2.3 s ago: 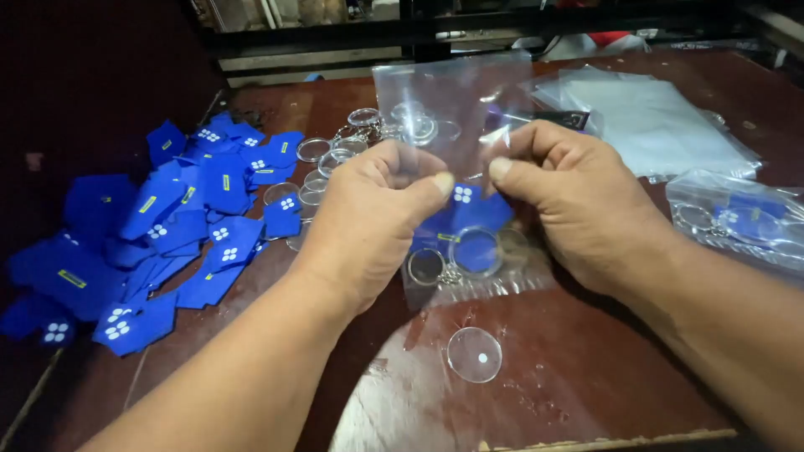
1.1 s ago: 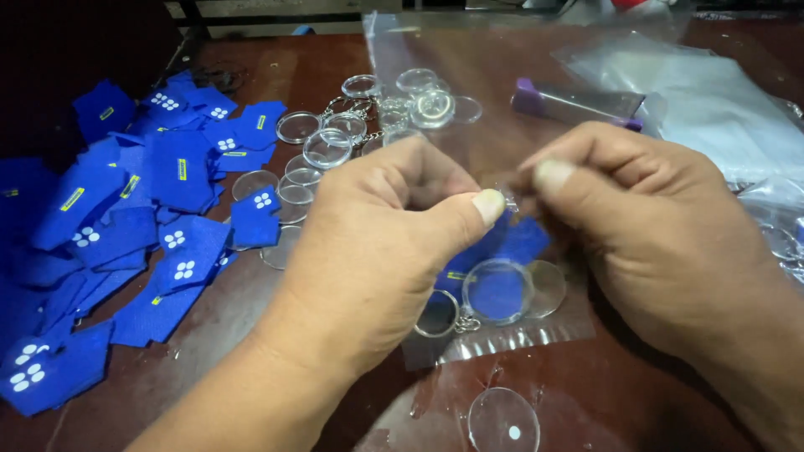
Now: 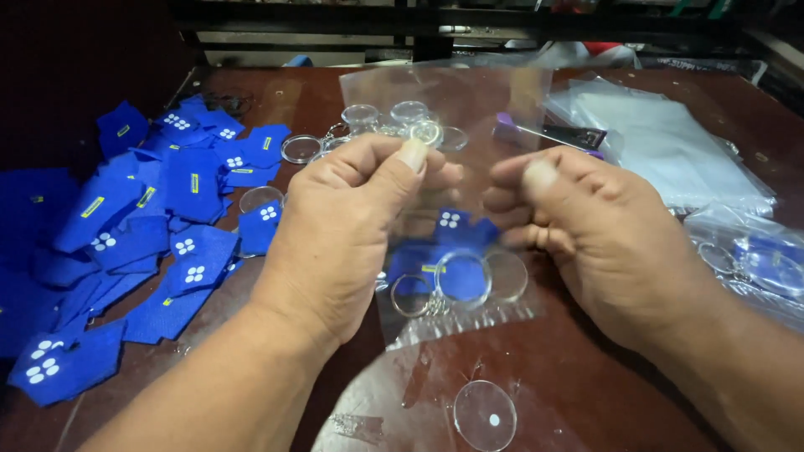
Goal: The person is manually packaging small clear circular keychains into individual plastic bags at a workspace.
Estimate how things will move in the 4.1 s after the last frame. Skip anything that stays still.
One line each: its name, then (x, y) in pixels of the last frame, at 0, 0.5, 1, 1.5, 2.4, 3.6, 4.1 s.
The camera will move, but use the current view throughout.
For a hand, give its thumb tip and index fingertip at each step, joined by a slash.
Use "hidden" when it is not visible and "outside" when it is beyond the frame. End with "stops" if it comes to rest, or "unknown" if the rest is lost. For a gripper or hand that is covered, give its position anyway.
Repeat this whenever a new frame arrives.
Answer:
clear plastic bag filled with keychain and blue fabric pieces: (452, 226) (473, 230) (481, 235) (466, 251) (465, 272) (469, 280) (471, 269)
left hand: (421, 152)/(442, 164) (462, 205)/(449, 183) (448, 192)/(449, 209) (422, 185)/(439, 175) (446, 206)/(449, 196) (451, 230)/(462, 211) (450, 229)/(456, 215)
right hand: (527, 168)/(495, 181) (492, 228)/(503, 201) (504, 198)/(494, 200) (499, 211)/(478, 165) (507, 144)/(483, 170) (463, 165)/(469, 174) (472, 158)/(488, 159)

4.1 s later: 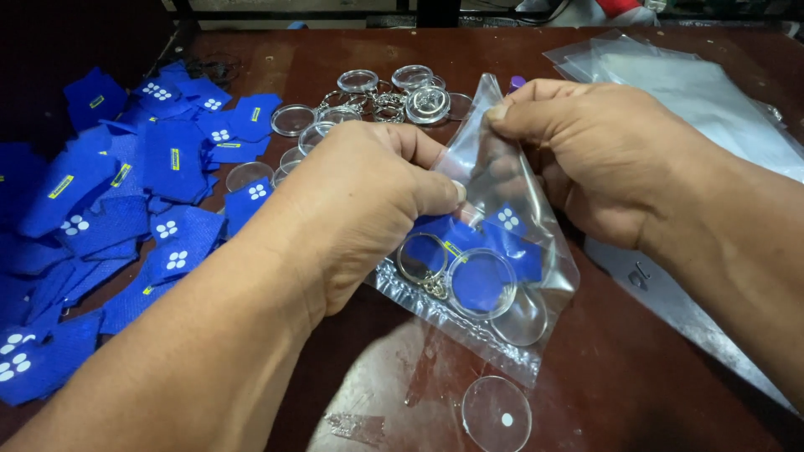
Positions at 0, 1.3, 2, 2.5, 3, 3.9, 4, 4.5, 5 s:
clear plastic bag filled with keychain and blue fabric pieces: (484, 251) (488, 244) (479, 233) (486, 242) (499, 253) (490, 239) (486, 237) (493, 245) (490, 245)
left hand: (461, 207)/(469, 191) (451, 165)/(443, 192) (441, 173)/(458, 145) (442, 184)/(474, 131) (433, 195)/(487, 176) (452, 163)/(459, 185) (450, 155)/(456, 184) (453, 155)/(454, 184) (456, 164)/(459, 174)
right hand: (485, 126)/(504, 126) (484, 136)/(488, 148) (493, 158)/(493, 144) (501, 149)/(498, 122) (535, 73)/(490, 149) (497, 130)/(488, 155) (487, 145)/(500, 172) (490, 164)/(494, 172) (489, 159)/(479, 162)

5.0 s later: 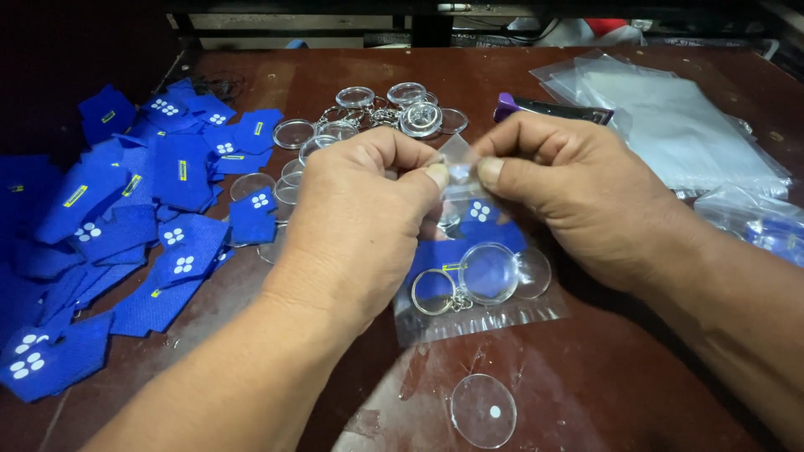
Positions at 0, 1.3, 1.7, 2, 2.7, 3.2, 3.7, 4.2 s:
purple and metal stapler: (550, 113) (550, 113) (550, 113) (550, 113) (522, 122) (547, 100) (580, 94) (485, 78)
left hand: (445, 174)/(448, 183) (469, 182)/(454, 191) (459, 174)/(447, 194) (475, 176)/(455, 202) (457, 172)/(451, 196) (455, 173)/(453, 197) (457, 165)/(459, 185) (466, 165)/(459, 187)
right hand: (476, 170)/(467, 172) (486, 179)/(477, 160) (467, 164)/(468, 172) (461, 172)/(470, 182) (516, 127)/(543, 119) (530, 132)/(553, 133) (573, 59)/(554, 95) (470, 63)/(481, 56)

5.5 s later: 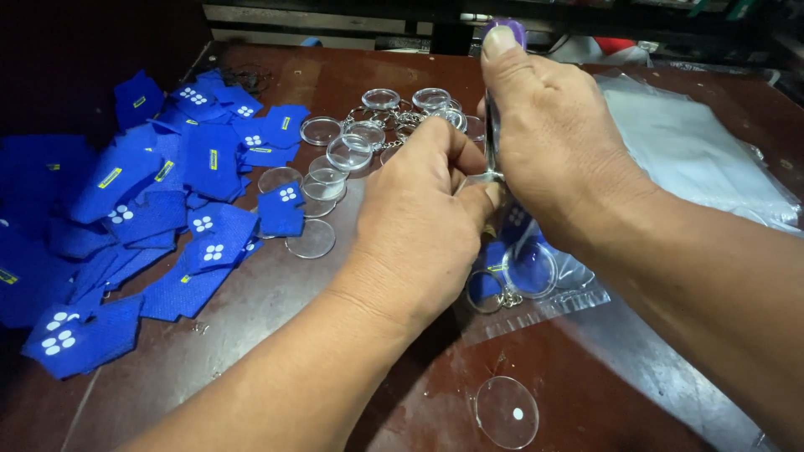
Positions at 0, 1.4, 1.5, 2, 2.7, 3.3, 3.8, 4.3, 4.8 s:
clear plastic bag filled with keychain and blue fabric pieces: (528, 257) (530, 262) (527, 260) (536, 248) (696, 189) (766, 230) (753, 220) stops
purple and metal stapler: (499, 100) (516, 109) (512, 110) (537, 140) (583, 157) stops
empty clear plastic bag: hidden hidden hidden hidden hidden hidden hidden (671, 119) (671, 140)
left hand: (490, 195)/(477, 184) (499, 186)/(493, 203) (501, 192)/(495, 203) (478, 183)/(484, 193) (500, 162)/(490, 181) (491, 173)/(487, 188) (496, 178)/(492, 197) (497, 189)/(495, 207) (504, 191)/(498, 207)
right hand: (497, 26)/(487, 124) (533, 48)/(501, 129) (524, 52)/(507, 130) (511, 152)/(548, 158) (722, 122)/(713, 106) outside/(800, 192) unknown

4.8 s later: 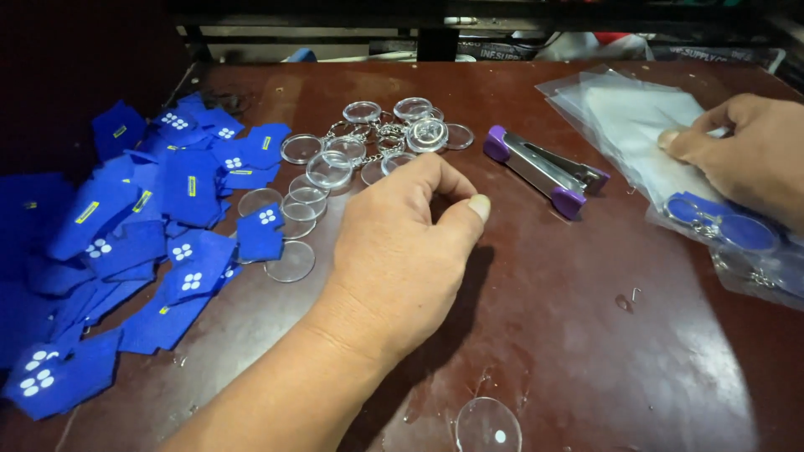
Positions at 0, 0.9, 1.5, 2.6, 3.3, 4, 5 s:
empty clear plastic bag: (660, 136) (738, 69) (498, 190) (504, 277) (504, 272) (529, 285) (518, 282)
left hand: (477, 205)/(473, 221) (485, 203)/(486, 209) (466, 129)/(445, 131) (452, 171)/(455, 185) (447, 166)/(449, 180) (447, 169)/(445, 187) (450, 173)/(453, 186)
right hand: (661, 136)/(692, 144) (732, 39)/(721, 36) (521, 206)/(519, 128) (534, 156)/(535, 180) (507, 148)/(521, 152) (494, 162)/(493, 184) (490, 166)/(496, 176)

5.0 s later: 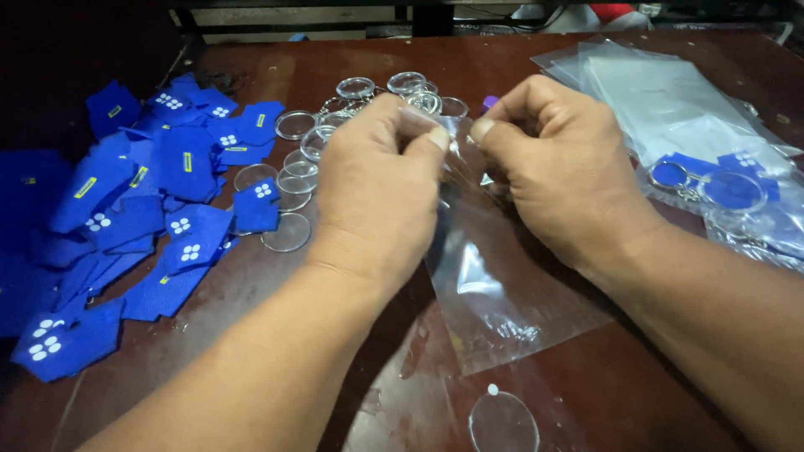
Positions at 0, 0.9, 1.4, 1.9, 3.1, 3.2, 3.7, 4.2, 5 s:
empty clear plastic bag: (509, 245) (489, 255) (512, 224) (468, 203) (481, 239) (482, 244) (472, 234) (476, 241) (478, 241)
clear round keychain with metal chain: (407, 83) (407, 83) (407, 83) (407, 83) (407, 83) (407, 83) (407, 83) (407, 83) (446, 34)
left hand: (440, 139)/(443, 152) (445, 146)/(444, 160) (428, 127)/(430, 138) (395, 123)/(402, 120) (424, 140)/(427, 151) (425, 145)/(431, 154) (426, 142)/(424, 162) (424, 141)/(428, 151) (425, 146)/(434, 157)
right hand: (481, 132)/(487, 141) (477, 133)/(478, 152) (518, 86)/(500, 118) (496, 44)/(470, 83) (443, 83)/(428, 78) (429, 93)/(426, 85) (460, 93)/(460, 75) (458, 95)/(451, 69) (470, 37)/(470, 45)

